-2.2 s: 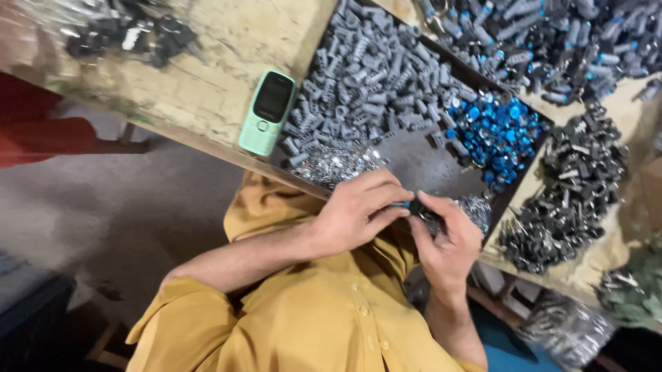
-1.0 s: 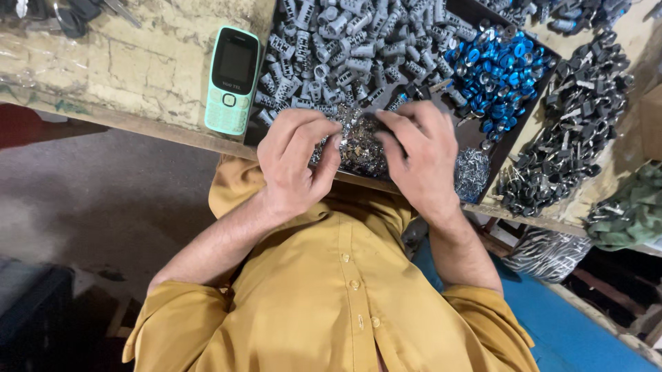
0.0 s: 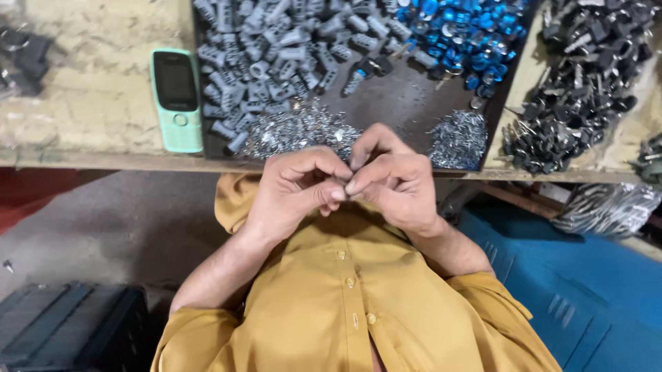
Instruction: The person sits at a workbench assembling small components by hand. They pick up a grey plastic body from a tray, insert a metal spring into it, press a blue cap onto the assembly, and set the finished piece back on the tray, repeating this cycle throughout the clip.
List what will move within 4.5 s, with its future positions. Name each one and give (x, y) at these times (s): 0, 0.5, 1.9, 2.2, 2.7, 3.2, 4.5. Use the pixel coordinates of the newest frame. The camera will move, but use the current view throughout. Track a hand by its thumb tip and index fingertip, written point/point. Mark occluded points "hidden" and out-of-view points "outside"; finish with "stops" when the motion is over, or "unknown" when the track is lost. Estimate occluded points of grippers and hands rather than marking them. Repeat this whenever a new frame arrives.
small metal spring and plate: (346, 190) hidden (378, 166) (378, 162) (382, 157) (382, 154) hidden
left hand: (345, 187)/(346, 180) (350, 170)/(344, 168) (368, 166)/(369, 169) (368, 162)/(366, 166) (371, 157)/(372, 162) (375, 153)/(370, 158) (404, 163)/(399, 165)
right hand: (353, 191)/(355, 188) (392, 137)/(404, 122) (377, 162)/(387, 156) (379, 158)/(388, 154) (381, 154)/(394, 150) (388, 156)/(394, 149) (439, 163)/(442, 161)

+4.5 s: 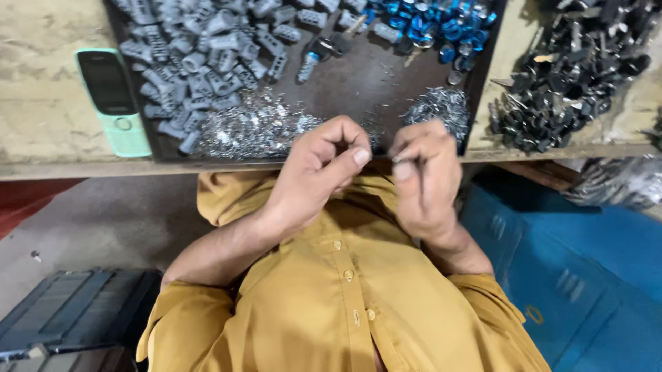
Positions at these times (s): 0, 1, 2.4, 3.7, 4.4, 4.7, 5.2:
small metal spring and plate: hidden (360, 154) hidden (316, 163) (324, 161) hidden hidden
left hand: (364, 156)/(360, 159) (346, 150)/(351, 154) (282, 145)/(278, 145) (315, 167)/(302, 166) (321, 165)/(309, 167) (313, 170)/(320, 156) (292, 148)/(289, 141)
right hand: (402, 154)/(406, 152) (361, 155)/(375, 152) (273, 25)/(265, 12) (326, 153)/(325, 146) (339, 156)/(335, 148) (315, 153)/(338, 145) (397, 22)/(397, 9)

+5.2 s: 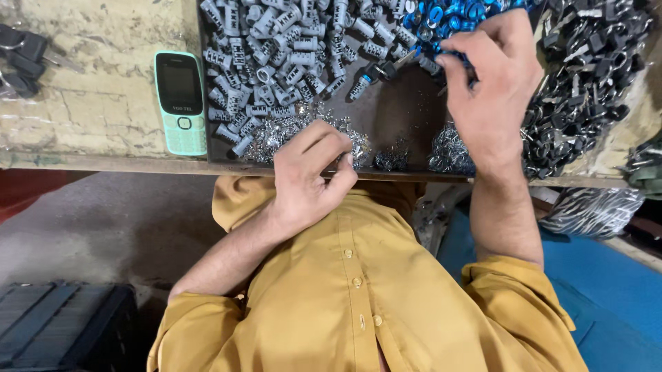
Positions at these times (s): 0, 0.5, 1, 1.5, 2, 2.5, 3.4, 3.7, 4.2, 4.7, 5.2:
grey lock cylinder with blue cap and black keys: (371, 76) (371, 76) (371, 76) (371, 76) (371, 76) (384, 90) (368, 179) (365, 181) (367, 164) (370, 168) (373, 172)
grey slotted plastic body: (375, 165) (372, 167) (370, 169) (349, 159) (330, 149) (328, 148) hidden hidden hidden (333, 162) (361, 183)
round blue cap: hidden (422, 102) (381, 162) (359, 154) (336, 145) (333, 144) hidden hidden hidden (347, 161) (370, 184)
left hand: (345, 157)/(345, 151) (356, 162)/(354, 155) (372, 178)/(365, 171) (374, 177)/(378, 166) (335, 148)/(339, 138) (331, 145)/(339, 136) (344, 189)/(359, 158) (347, 190)/(361, 160) (355, 178)/(364, 157) (352, 167)/(345, 152) (359, 178)/(372, 176)
right hand: (446, 58)/(451, 48) (436, 108)/(433, 98) (384, 170)/(387, 154) (352, 186)/(373, 160) (386, 77)/(391, 52) (377, 119)/(396, 96) (367, 186)/(384, 164) (381, 182)/(382, 162) (373, 161)/(382, 150) (397, 158)/(379, 141) (351, 199)/(381, 171)

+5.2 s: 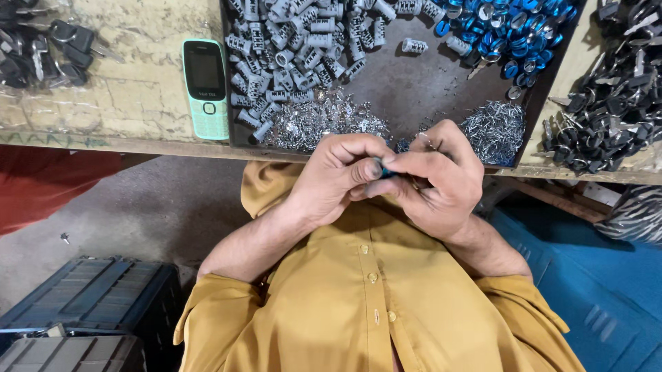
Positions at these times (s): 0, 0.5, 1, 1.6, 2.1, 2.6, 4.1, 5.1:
grey slotted plastic body: (376, 168) (362, 156) (357, 168) hidden hidden hidden hidden hidden
round blue cap: (386, 169) (373, 160) (371, 167) hidden hidden hidden hidden hidden
left hand: (375, 163)/(390, 162) (380, 165)/(375, 154) (357, 176)/(334, 114) (321, 136)/(312, 123) (305, 136)/(303, 130) (334, 147)/(326, 138) (370, 161)/(368, 160) (389, 158)/(389, 162)
right hand: (366, 185)/(397, 156) (396, 168)/(393, 141) (381, 179)/(382, 165) (355, 145)/(344, 113) (354, 132)/(347, 123) (363, 134)/(359, 121) (432, 116)/(446, 102) (405, 153)/(416, 152)

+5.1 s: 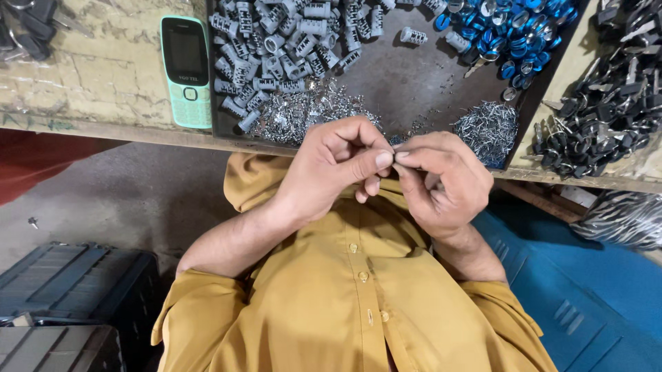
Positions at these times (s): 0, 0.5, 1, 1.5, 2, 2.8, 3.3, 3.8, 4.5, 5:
left hand: (382, 157)/(382, 160) (384, 157)/(380, 159) (342, 138)/(340, 139) (377, 161)/(370, 162) (385, 154)/(385, 159) (383, 151)/(380, 154) (381, 148)/(378, 153) (382, 149)/(378, 154) (383, 155)/(380, 155) (390, 159)/(387, 162)
right hand: (398, 152)/(410, 151) (399, 157)/(402, 150) (479, 147)/(486, 134) (532, 128)/(526, 140) (394, 163)/(410, 161) (389, 159)/(401, 157) (391, 153)/(404, 151) (393, 155)/(405, 154) (387, 156)/(400, 157) (393, 163)/(413, 159)

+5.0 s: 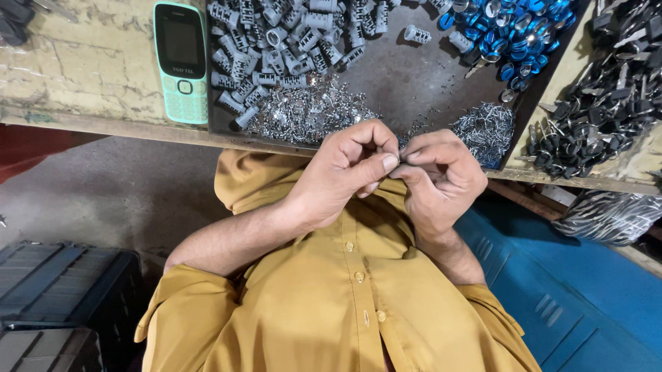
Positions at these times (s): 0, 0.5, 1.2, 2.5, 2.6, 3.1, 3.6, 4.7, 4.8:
grey slotted plastic body: (417, 34) (413, 31) (393, 152) (397, 152) (396, 148) hidden hidden (380, 154) (380, 155)
round blue cap: hidden hidden hidden hidden hidden hidden (422, 43) (392, 150) (394, 151)
small metal spring and plate: (401, 159) (395, 154) (386, 147) (394, 150) hidden hidden hidden hidden hidden
left hand: (394, 159)/(390, 161) (371, 144)/(366, 150) (379, 146)/(369, 147) (385, 149)/(376, 152) (383, 149)/(382, 147) (356, 134)/(351, 132) (351, 137)/(352, 128) (382, 161)/(375, 157) (383, 165)/(375, 159)
right hand: (395, 163)/(415, 159) (423, 43)/(424, 22) (393, 146)/(400, 131) (399, 149)/(405, 137) (401, 147)/(407, 135) (406, 103)/(419, 80) (431, 64)/(431, 46) (396, 160)/(399, 145) (396, 160)/(399, 145)

